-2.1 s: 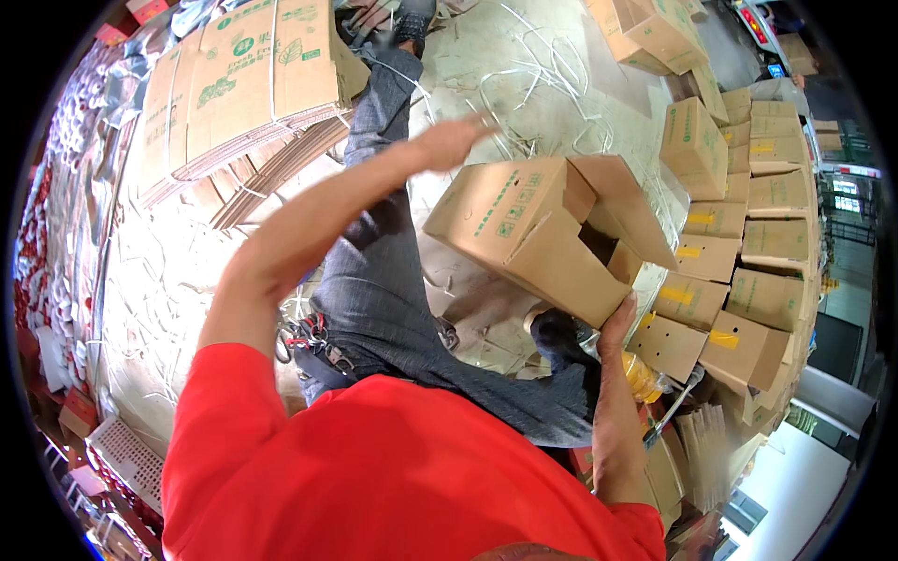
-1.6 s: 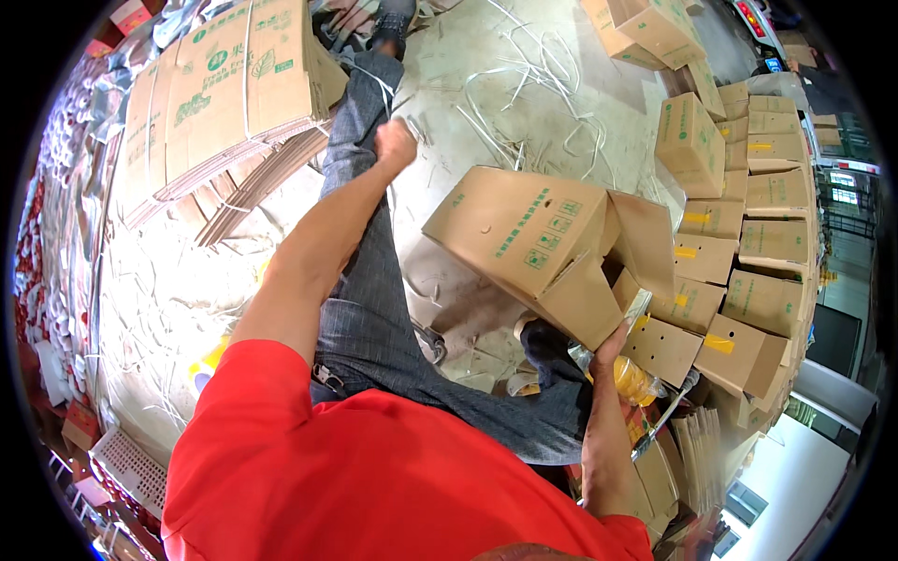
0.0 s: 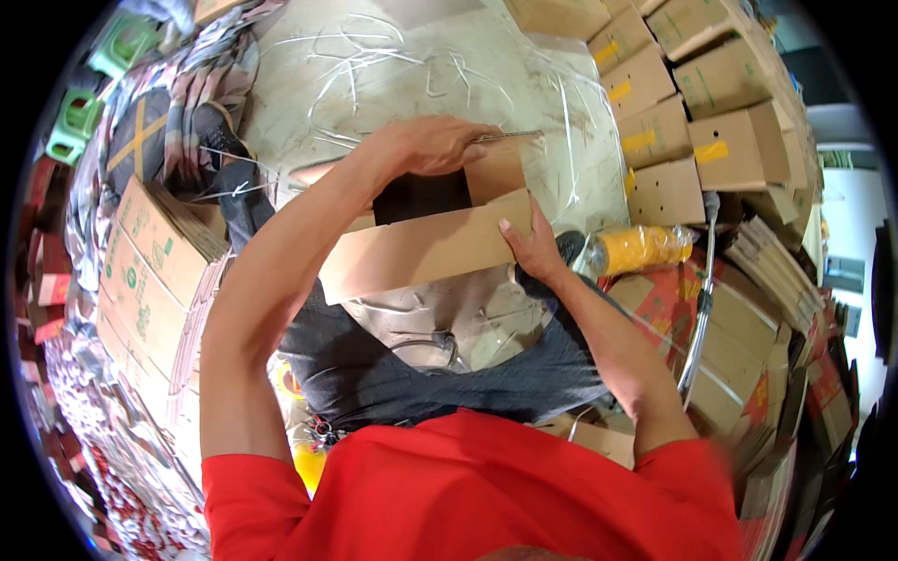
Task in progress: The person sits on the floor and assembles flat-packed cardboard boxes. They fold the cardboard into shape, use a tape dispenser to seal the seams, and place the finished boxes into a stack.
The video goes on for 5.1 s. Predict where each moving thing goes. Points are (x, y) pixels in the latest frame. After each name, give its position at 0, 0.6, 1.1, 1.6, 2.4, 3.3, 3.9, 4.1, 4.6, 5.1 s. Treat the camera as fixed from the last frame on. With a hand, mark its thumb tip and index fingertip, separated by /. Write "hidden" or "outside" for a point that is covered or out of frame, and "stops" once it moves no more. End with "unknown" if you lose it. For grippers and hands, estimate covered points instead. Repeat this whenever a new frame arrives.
brown cardboard box: (425, 224) (416, 234) (425, 220) (423, 226) (394, 230) (389, 264) (398, 266) (401, 267) (393, 262) (409, 266)
blue and orange tape dispenser: hidden hidden hidden (274, 413) (242, 374) (423, 233) (441, 232) (447, 233) (460, 235) (452, 244)
left hand: (480, 159)/(488, 131) (452, 211)/(474, 187) (455, 217)/(473, 185) (284, 341)/(270, 330) (263, 374)/(238, 372) (415, 261)/(416, 204) (425, 261)/(430, 202) (430, 261)/(434, 203) (435, 261)/(457, 196) (422, 266)/(474, 225)
right hand: (500, 224)/(509, 196) (495, 227)/(516, 183) (510, 189)/(504, 189) (519, 194)/(506, 197) (495, 215)/(486, 219) (483, 217)/(492, 203) (483, 219)/(460, 227) (486, 214)/(460, 235) (480, 215)/(464, 230) (550, 212)/(545, 228)

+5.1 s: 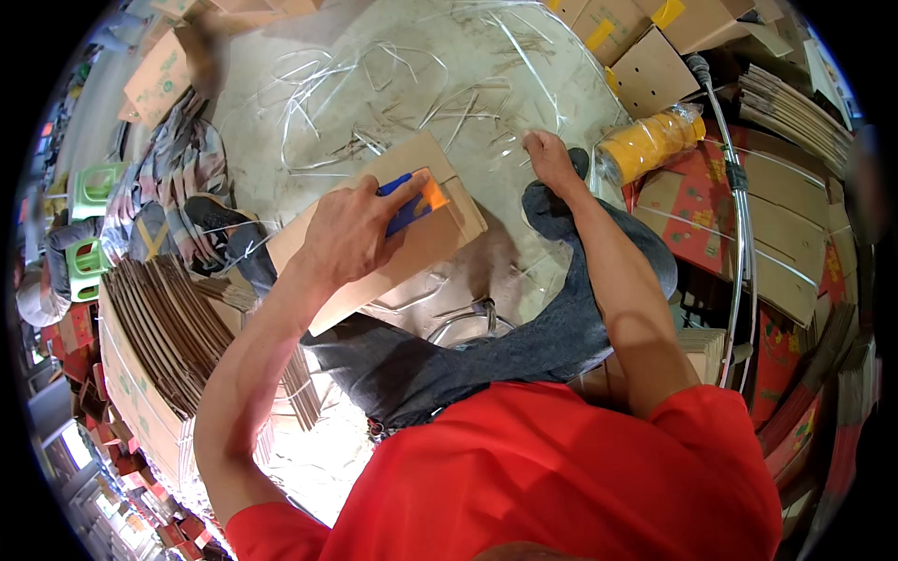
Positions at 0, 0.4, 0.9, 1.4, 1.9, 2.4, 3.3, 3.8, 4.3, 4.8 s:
brown cardboard box: (382, 238) (382, 232) (379, 234) (382, 226) (374, 234) (374, 233) (392, 228) (450, 189) (433, 183) (429, 164)
blue and orange tape dispenser: (407, 203) (411, 198) (418, 192) (415, 193) (411, 192) (410, 194) (281, 301) (332, 277) (428, 127) (366, 209)
left hand: (396, 234)/(422, 177) (403, 224)/(426, 173) (404, 217)/(424, 173) (407, 217)/(426, 173) (411, 204)/(421, 181) (420, 194)/(430, 179) (291, 321)/(298, 272) (349, 291)/(341, 241) (438, 147)/(445, 92) (390, 215)/(391, 171)
right hand: (523, 135)/(529, 152) (514, 138)/(520, 156) (457, 181)/(450, 185) (436, 131)/(420, 131) (452, 168)/(467, 168) (448, 163)/(446, 173) (464, 151)/(466, 171) (512, 101)/(519, 108) (475, 97)/(455, 67) (486, 127)/(477, 74)

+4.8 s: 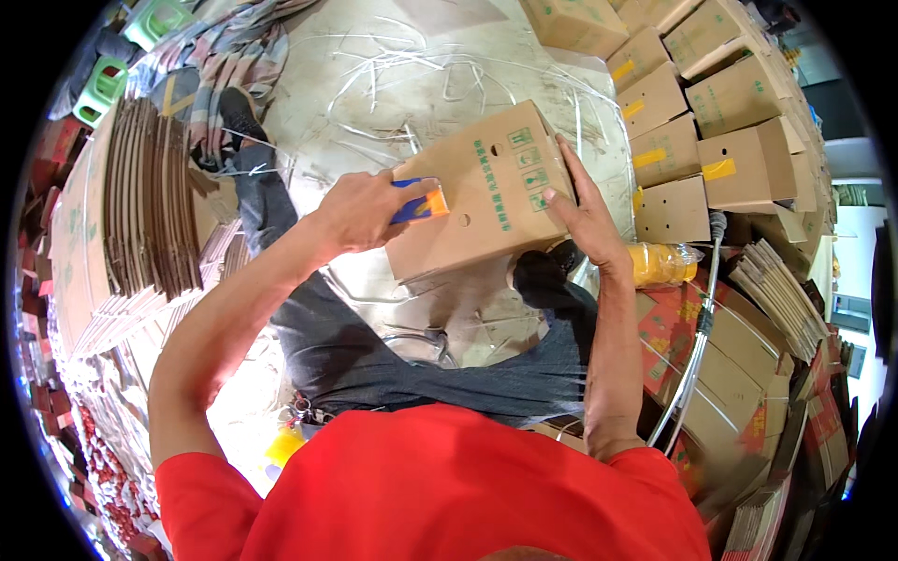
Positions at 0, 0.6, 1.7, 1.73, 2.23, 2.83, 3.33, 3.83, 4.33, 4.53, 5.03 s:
brown cardboard box: (477, 194) (486, 206) (518, 193) (518, 192) (531, 204) (531, 211) (527, 231) outside outside stops
blue and orange tape dispenser: (411, 201) (356, 258) (242, 282) (237, 301) (296, 364) (288, 370) stops
left hand: (423, 217)/(446, 181) (359, 258)/(365, 247) (270, 308)/(220, 281) (264, 321)/(214, 300) (310, 367)/(290, 363) (408, 202)/(384, 179) (429, 219)/(422, 212) outside (408, 194)/(373, 136) (274, 251)/(238, 233) (313, 376)/(311, 374)
right hand: (542, 192)/(557, 146) (556, 164)/(580, 156) (580, 158)/(609, 157) (580, 158)/(611, 158) (612, 187)/(622, 196) (594, 169)/(615, 177) (637, 191)/(628, 196) (613, 158)/(611, 151) (570, 182)/(570, 169) (542, 182)/(541, 169) (477, 194)/(476, 181)

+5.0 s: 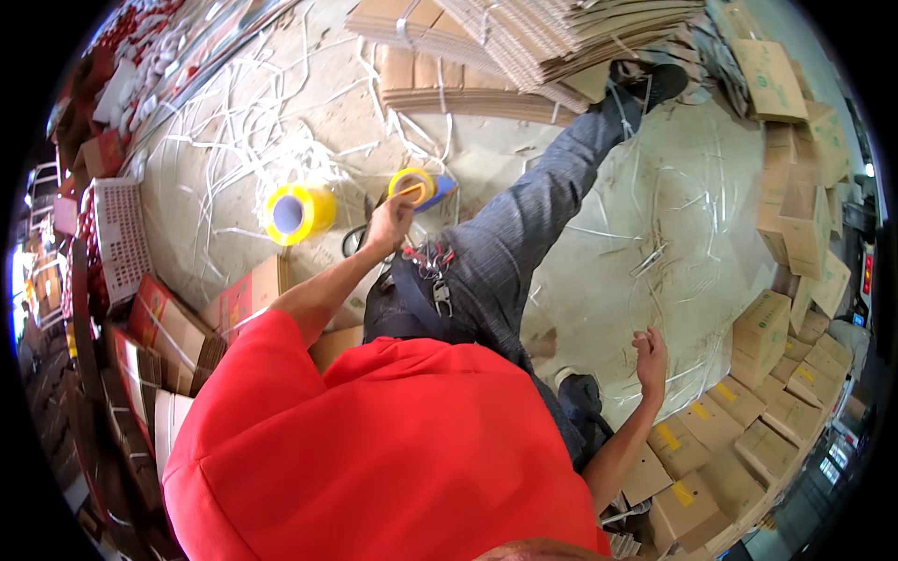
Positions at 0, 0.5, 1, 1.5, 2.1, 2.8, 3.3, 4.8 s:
black-handled scissors: (359, 233) (371, 230) (357, 252) (398, 25) outside outside outside outside
left hand: (409, 213)/(408, 208) (379, 251)/(355, 240) (371, 267)/(351, 256) (409, 49)/(388, 38) outside outside outside outside
right hand: (642, 338)/(647, 328) (645, 313)/(651, 301) (644, 310)/(650, 300) (651, 299)/(656, 289) (650, 317)/(657, 306) (646, 317)/(652, 304) (650, 324)/(657, 313) (649, 309)/(654, 297)

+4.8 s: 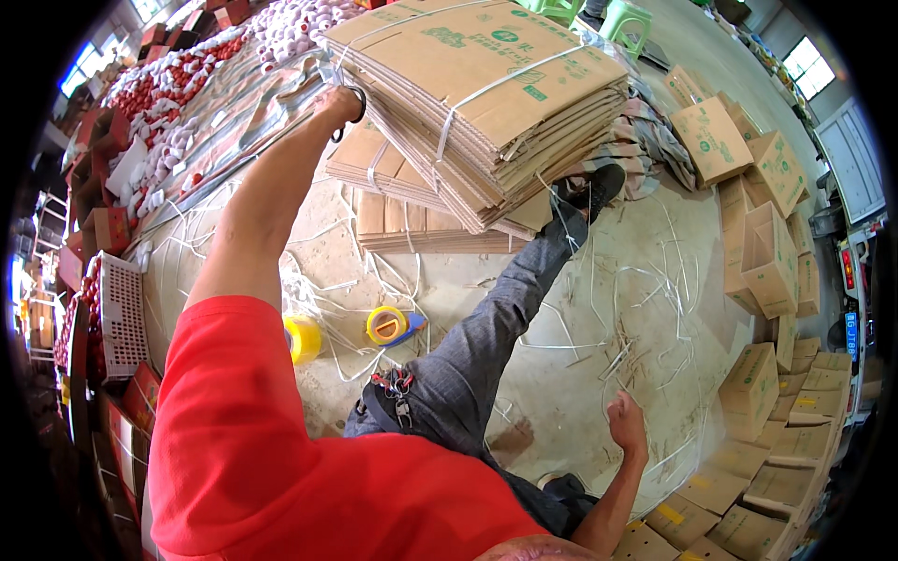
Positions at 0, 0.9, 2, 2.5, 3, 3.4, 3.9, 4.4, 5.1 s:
black-handled scissors: (345, 98) (345, 127) (329, 118) (321, 134) (468, 234) (466, 218) (476, 218) (473, 210) (359, 203)
strapped bundle of flat cardboard: (470, 95) (452, 105) (440, 108) stops
left hand: (350, 110)/(346, 112) (359, 130)/(352, 133) (345, 103)/(366, 106) (360, 145)/(365, 131) (493, 252)/(506, 218) (489, 217)/(497, 200) (498, 219)/(504, 203) (492, 207)/(491, 194) (381, 205)/(373, 197)
right hand: (614, 405)/(618, 394) (606, 393)/(611, 382) (603, 391)/(609, 381) stops

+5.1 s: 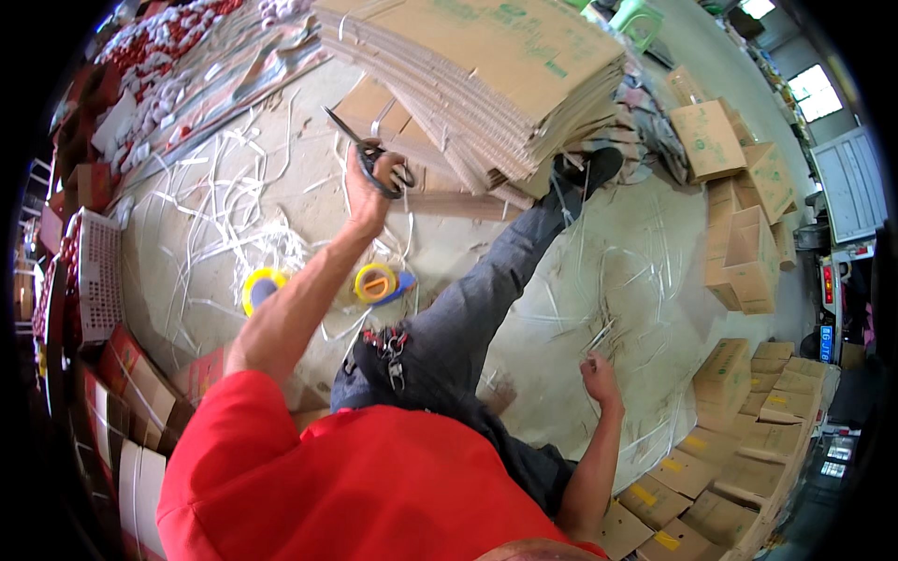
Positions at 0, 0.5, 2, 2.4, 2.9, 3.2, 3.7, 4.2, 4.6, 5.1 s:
black-handled scissors: (368, 151) (349, 321) (334, 368) (334, 368) hidden hidden hidden hidden hidden hidden
brown cardboard box: (484, 42) (484, 42) (511, 91) (668, 289) (642, 395) (642, 409) (619, 426) (616, 421) (625, 404) (627, 386)
left hand: (389, 157)/(379, 149) (346, 343)/(339, 329) (516, 227)/(549, 204) (601, 442)/(625, 434) (632, 343)/(658, 332) (616, 343)/(629, 337) (600, 401)/(591, 386) (594, 363)/(603, 334) (609, 313)/(611, 300) (611, 345)/(620, 326)
right hand: (583, 362)/(588, 354) (581, 367)/(586, 356) (577, 357)/(584, 346) (658, 380)/(697, 387) (613, 445)/(625, 438) (654, 470)/(655, 464) (644, 472)/(639, 469) (630, 470)/(625, 463) (623, 461)/(624, 457) (615, 404)/(621, 409)

